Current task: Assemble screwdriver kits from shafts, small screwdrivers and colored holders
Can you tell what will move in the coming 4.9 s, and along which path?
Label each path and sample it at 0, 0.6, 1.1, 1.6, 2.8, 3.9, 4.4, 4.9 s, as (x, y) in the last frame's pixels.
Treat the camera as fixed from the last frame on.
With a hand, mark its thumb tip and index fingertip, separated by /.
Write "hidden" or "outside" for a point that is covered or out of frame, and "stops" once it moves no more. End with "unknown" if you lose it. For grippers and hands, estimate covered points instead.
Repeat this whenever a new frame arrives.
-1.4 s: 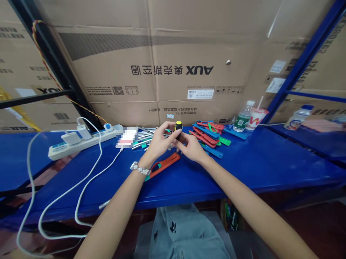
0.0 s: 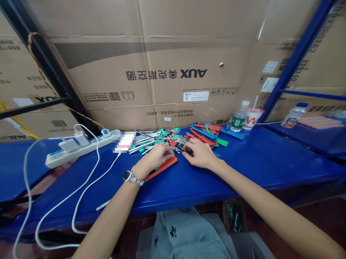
orange long-nosed lighter casing: (162, 168) (162, 173) (165, 182) (159, 173) (182, 167) (188, 165) (187, 168) (186, 167)
small green cap: hidden hidden hidden hidden hidden (163, 133) (158, 128) (155, 128)
metal shaft with green trigger: (104, 205) (100, 201) (127, 192) (97, 200) (156, 134) (163, 133) (164, 138) (163, 139)
left hand: (174, 155)/(175, 158) (169, 146)/(169, 149) (159, 147)/(160, 151) (158, 143)/(160, 144) (161, 130)/(161, 135) (163, 128)/(162, 133) (157, 118)/(160, 126) (151, 116)/(155, 124)
right hand: (183, 153)/(183, 150) (174, 158)/(174, 155) (166, 184)/(167, 169) (160, 180)/(159, 166) (164, 148)/(166, 156) (168, 143)/(167, 153) stops

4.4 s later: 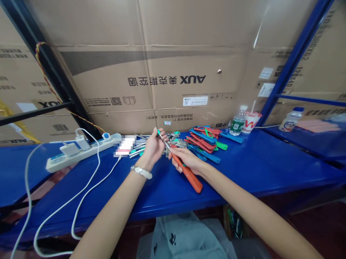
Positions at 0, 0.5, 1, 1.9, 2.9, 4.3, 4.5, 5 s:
orange long-nosed lighter casing: (187, 172) (186, 171) (188, 168) (192, 164) (174, 150) (173, 140) (173, 141) (167, 136)
small green cap: (159, 132) (156, 132) (152, 130) (146, 127) hidden hidden hidden hidden
metal shaft with green trigger: (165, 142) (164, 144) (166, 141) (172, 131) (152, 125) (152, 136) stops
left hand: (157, 122)/(160, 130) (152, 121)/(156, 128) (151, 122)/(154, 127) (152, 124)/(153, 125) (167, 137)/(163, 136) (163, 135)/(159, 134) stops
right hand: (167, 148)/(169, 159) (166, 146)/(168, 157) (167, 142)/(170, 153) (176, 139)/(176, 149) (162, 144)/(158, 136) (166, 133)/(168, 135) (167, 131)/(168, 132) (166, 139)/(169, 140)

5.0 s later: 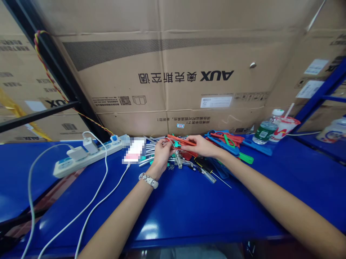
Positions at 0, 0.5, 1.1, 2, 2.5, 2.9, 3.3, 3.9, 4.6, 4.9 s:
orange long-nosed lighter casing: (183, 144) (186, 142) (187, 134) (196, 146) (202, 143) (204, 140) (207, 149) (222, 135) (231, 134) (231, 134)
left hand: (175, 142)/(171, 142) (171, 137)/(175, 139) (169, 139)/(173, 140) (170, 134)/(166, 133) unknown
right hand: (181, 148)/(185, 148) (187, 147)/(189, 145) (195, 141)/(191, 137) (193, 148)/(198, 152) (198, 146)/(202, 150) (203, 143)/(206, 147) (203, 150)/(203, 152) (221, 139)/(221, 137) (222, 168)/(221, 143) (227, 157)/(220, 139)

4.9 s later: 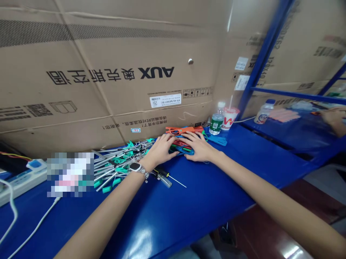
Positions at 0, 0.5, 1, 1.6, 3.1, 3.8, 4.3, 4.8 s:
red long-nosed lighter: (145, 164) (145, 164) (145, 164) (144, 163) (150, 160) (158, 147) (189, 143) (182, 155)
bunch of colored plastic holders: (183, 145) (184, 146) (187, 148) stops
left hand: (178, 153)/(179, 142) (177, 157)/(179, 145) (144, 165)/(145, 162) (132, 169)/(135, 170) (143, 164)/(144, 161) (143, 151)/(143, 152) (142, 151)/(143, 153) (104, 156)/(113, 148)
right hand: (185, 156)/(177, 139) (180, 157)/(177, 139) (162, 157)/(162, 156) (143, 168)/(146, 162) (151, 166)/(159, 163) (166, 145)/(169, 145) (203, 133)/(201, 146) (199, 141)/(194, 159)

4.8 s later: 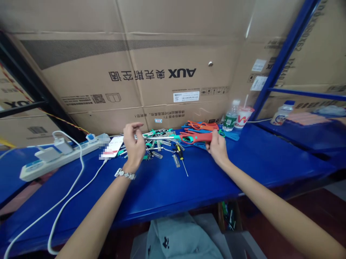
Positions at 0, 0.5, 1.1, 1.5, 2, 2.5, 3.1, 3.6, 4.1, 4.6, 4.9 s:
black and yellow screwdriver: (181, 155) (180, 155) (180, 154) (175, 137) (169, 141) (167, 143) (166, 142) (163, 142) (160, 138) (161, 140) (164, 141)
red long-nosed lighter: (198, 137) (158, 157) (160, 164) (160, 167) (156, 167) (156, 167) (157, 167) (152, 169) stops
left hand: (142, 130)/(148, 127) (158, 160)/(162, 154) (167, 167)/(166, 162) (167, 170)/(166, 165) (165, 169)/(162, 166) (165, 169)/(162, 166) (165, 169)/(163, 165) (161, 142)/(162, 133) (167, 133)/(159, 131) (170, 136)/(163, 130) (165, 134)/(167, 130)
right hand: (213, 127)/(208, 143) (178, 143)/(181, 156) (178, 154)/(183, 158) (171, 140)/(178, 140) (162, 147)/(169, 145) (162, 150)/(165, 147) (158, 149)/(168, 147) (159, 149)/(161, 151) (156, 148)/(166, 148) (157, 148)/(165, 146) (159, 148)/(164, 150)

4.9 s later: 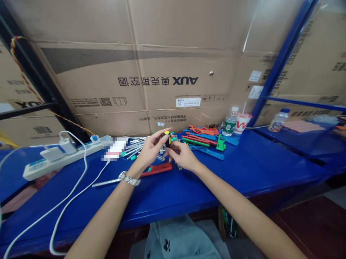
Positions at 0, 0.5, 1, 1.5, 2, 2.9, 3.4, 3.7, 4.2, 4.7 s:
black and yellow screwdriver: (168, 142) (168, 144) (170, 143) (171, 143) (171, 144) (167, 142) (169, 142) (171, 140) (183, 147) (183, 154)
left hand: (169, 135)/(171, 132) (169, 136)/(172, 135) (170, 140)/(172, 135) (169, 141)/(171, 135) (167, 141)/(169, 132) (174, 142)/(167, 135) (171, 141)/(169, 135) (170, 138)/(166, 133) (171, 164)/(172, 166) (171, 161)/(170, 165)
right hand: (163, 149)/(167, 152) (164, 151)/(167, 153) (165, 149)/(168, 151) (166, 150)/(168, 152) (165, 150)/(167, 152) (163, 150)/(169, 152) (163, 150)/(167, 153) (164, 148)/(167, 147) (179, 147)/(187, 153) (180, 154)/(186, 156)

